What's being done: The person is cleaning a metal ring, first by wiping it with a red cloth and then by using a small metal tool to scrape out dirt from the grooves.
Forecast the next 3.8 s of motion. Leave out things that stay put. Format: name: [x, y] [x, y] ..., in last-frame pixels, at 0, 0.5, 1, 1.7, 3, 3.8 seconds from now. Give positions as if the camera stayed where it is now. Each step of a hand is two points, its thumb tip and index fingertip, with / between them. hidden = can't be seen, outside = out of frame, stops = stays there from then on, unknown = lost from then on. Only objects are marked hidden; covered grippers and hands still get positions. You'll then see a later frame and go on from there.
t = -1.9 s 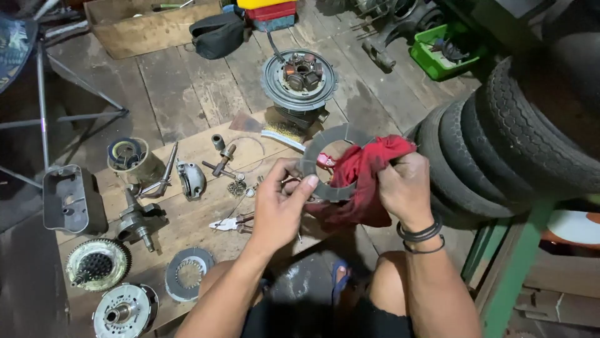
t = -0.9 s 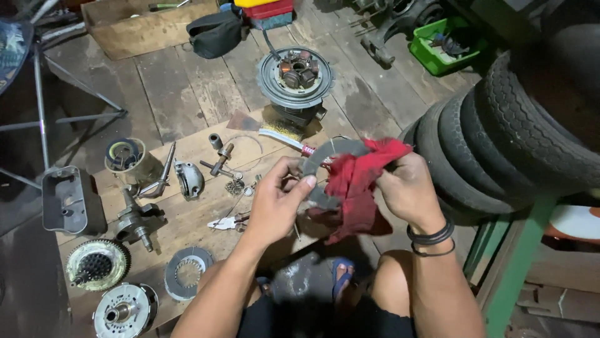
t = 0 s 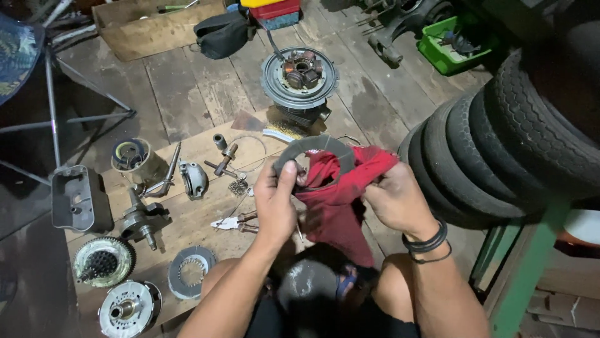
grey clutch friction ring: [314, 167] [285, 154] [293, 164] [314, 188] [330, 214] [329, 220]
red cloth: [342, 195] [342, 179] [349, 176] [342, 192] [359, 206] [357, 204]
left hand: [289, 163]/[297, 171] [254, 155]/[267, 161] [270, 155]/[281, 160] [304, 171]/[311, 180] [334, 193]/[333, 204] [331, 201]/[328, 211]
right hand: [346, 177]/[343, 181] [341, 175]/[345, 181] [335, 176]/[342, 175] [346, 174]/[339, 180] [350, 187]/[346, 189] [349, 201]/[349, 203]

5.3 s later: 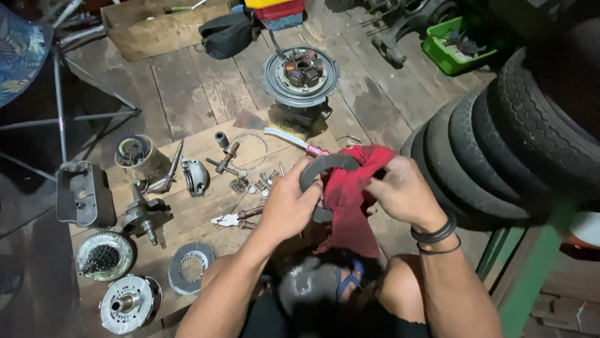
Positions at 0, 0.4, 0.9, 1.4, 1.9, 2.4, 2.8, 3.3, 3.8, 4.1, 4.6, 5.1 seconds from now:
grey clutch friction ring: [331, 188] [331, 198] [330, 200] [333, 205] [303, 176] [357, 203] [356, 203] [341, 219] [350, 227] [346, 219] [359, 225] [366, 241]
red cloth: [352, 195] [353, 198] [354, 203] [346, 210] [365, 162] [360, 160] [359, 159] [382, 154] [352, 174] [352, 177] [356, 168] [358, 166]
left hand: [320, 185]/[327, 176] [321, 196]/[327, 189] [320, 196]/[325, 191] [323, 203]/[319, 205] [299, 182]/[286, 122] [333, 207]/[339, 152] [339, 207]/[333, 141] [328, 210]/[337, 149] [338, 225]/[357, 198] [338, 216]/[345, 193] [348, 216]/[364, 168] [358, 237]/[372, 165]
right hand: [353, 174]/[348, 177] [351, 170]/[349, 180] [354, 188]/[356, 194] [357, 191]/[346, 191] [346, 163]/[351, 161] [374, 144]/[365, 160] [349, 150]/[352, 165] [331, 173]/[344, 154] [360, 164]/[360, 179] [349, 168]/[354, 177] [342, 172]/[353, 173] [338, 167]/[351, 168]

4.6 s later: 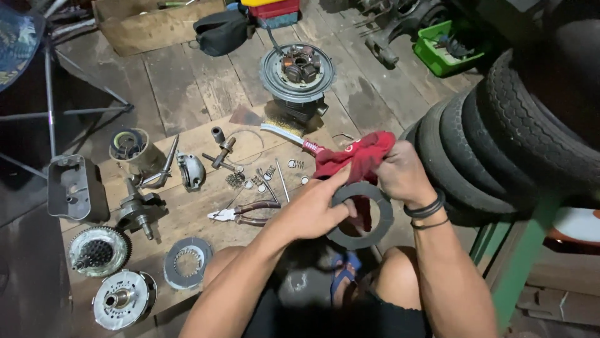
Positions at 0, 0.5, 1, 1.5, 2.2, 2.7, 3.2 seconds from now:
grey clutch friction ring: [359, 215] [366, 230] [359, 203] [292, 151] [307, 168] stops
red cloth: [356, 160] [358, 157] [386, 145] [386, 151] [361, 166] [364, 162] [359, 167]
left hand: [348, 206]/[364, 159] [358, 226]/[372, 157] [340, 203]/[345, 136] [310, 163]/[267, 113] [338, 196]/[342, 140] [334, 197]/[323, 134] [336, 204]/[336, 144]
right hand: [343, 164]/[354, 164] [340, 157]/[352, 159] [345, 151]/[360, 154] [351, 156]/[369, 159] [336, 164]/[348, 165] [337, 167]/[349, 159] [344, 177]/[351, 176]

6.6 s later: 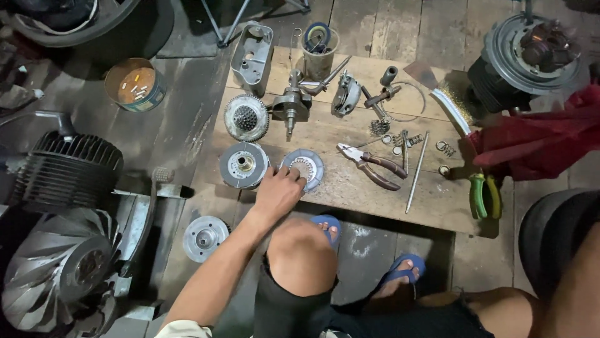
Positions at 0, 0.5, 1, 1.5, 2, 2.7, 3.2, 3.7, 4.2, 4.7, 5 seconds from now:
grey clutch friction ring: [303, 170] [303, 171] [298, 155] [366, 122] [385, 128] [379, 144] [380, 133] [391, 139] [384, 160] [431, 176] [433, 175]
red cloth: hidden hidden hidden [526, 148] [490, 154] [503, 137] stops
thin metal scraping tool: [369, 143] [369, 143] [369, 143] hidden hidden hidden hidden hidden hidden outside [599, 184]
left hand: [303, 191]/[300, 184] [304, 196]/[301, 182] [299, 144]/[298, 139] [340, 112]/[342, 102] [360, 103]/[363, 100] [357, 109]/[361, 105] [380, 140]/[378, 130] [390, 155]/[396, 149] [368, 116]/[365, 116] [424, 133]/[415, 130] [428, 133]/[420, 132]

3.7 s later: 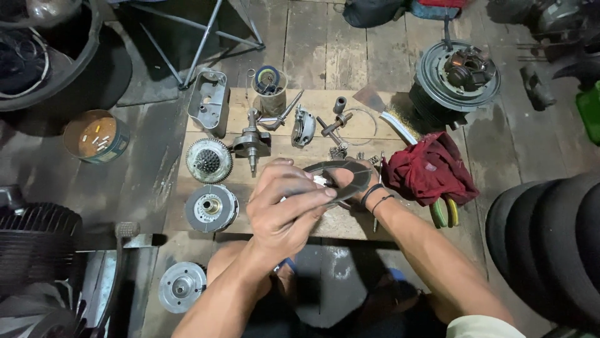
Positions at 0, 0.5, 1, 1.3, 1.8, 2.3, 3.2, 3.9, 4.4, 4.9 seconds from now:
grey clutch friction ring: [333, 182] [338, 194] [382, 205] [383, 204] [379, 204] [383, 216] [382, 218] [383, 220] [383, 228] [383, 222]
thin metal scraping tool: hidden hidden [529, 195] [523, 192] [492, 197] [511, 188] [493, 185] [488, 182] [463, 188] [476, 191]
left hand: [329, 202]/[333, 196] [313, 159]/[312, 158] [361, 173]/[355, 169] [364, 174]/[359, 171] [361, 175]/[356, 173] [379, 187]/[375, 186] [379, 189]/[375, 187] [360, 182]/[374, 177] [365, 194]/[378, 191] [364, 186]/[374, 182]
right hand: [335, 174]/[337, 176] [406, 138]/[404, 133] [498, 187]/[514, 188] [488, 183]/[505, 186] [461, 188]/[480, 192] [475, 184]/[492, 185] [456, 180]/[470, 181] [455, 178]/[463, 180] [432, 185]/[443, 184] [442, 189]/[434, 182]

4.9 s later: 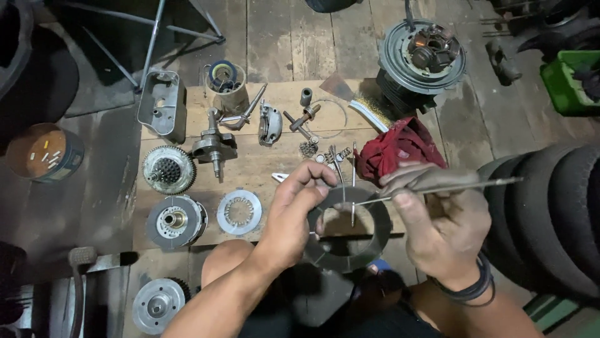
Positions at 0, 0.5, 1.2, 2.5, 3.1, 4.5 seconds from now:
grey clutch friction ring: [346, 229] [343, 223] [343, 215] [333, 198] [330, 195] [338, 139]
thin metal scraping tool: [437, 191] [384, 225] [403, 229] [385, 229] [433, 211] [404, 158]
left hand: [323, 191]/[334, 185] [292, 161]/[336, 178] [284, 157]/[328, 171] [304, 163]/[301, 157] [297, 162]/[295, 154] [322, 161]/[332, 147]
right hand: [401, 190]/[395, 181] [355, 216]/[361, 222] [364, 224]/[377, 223] [350, 225]/[363, 228] [386, 213]/[400, 221] [379, 149]/[386, 161]

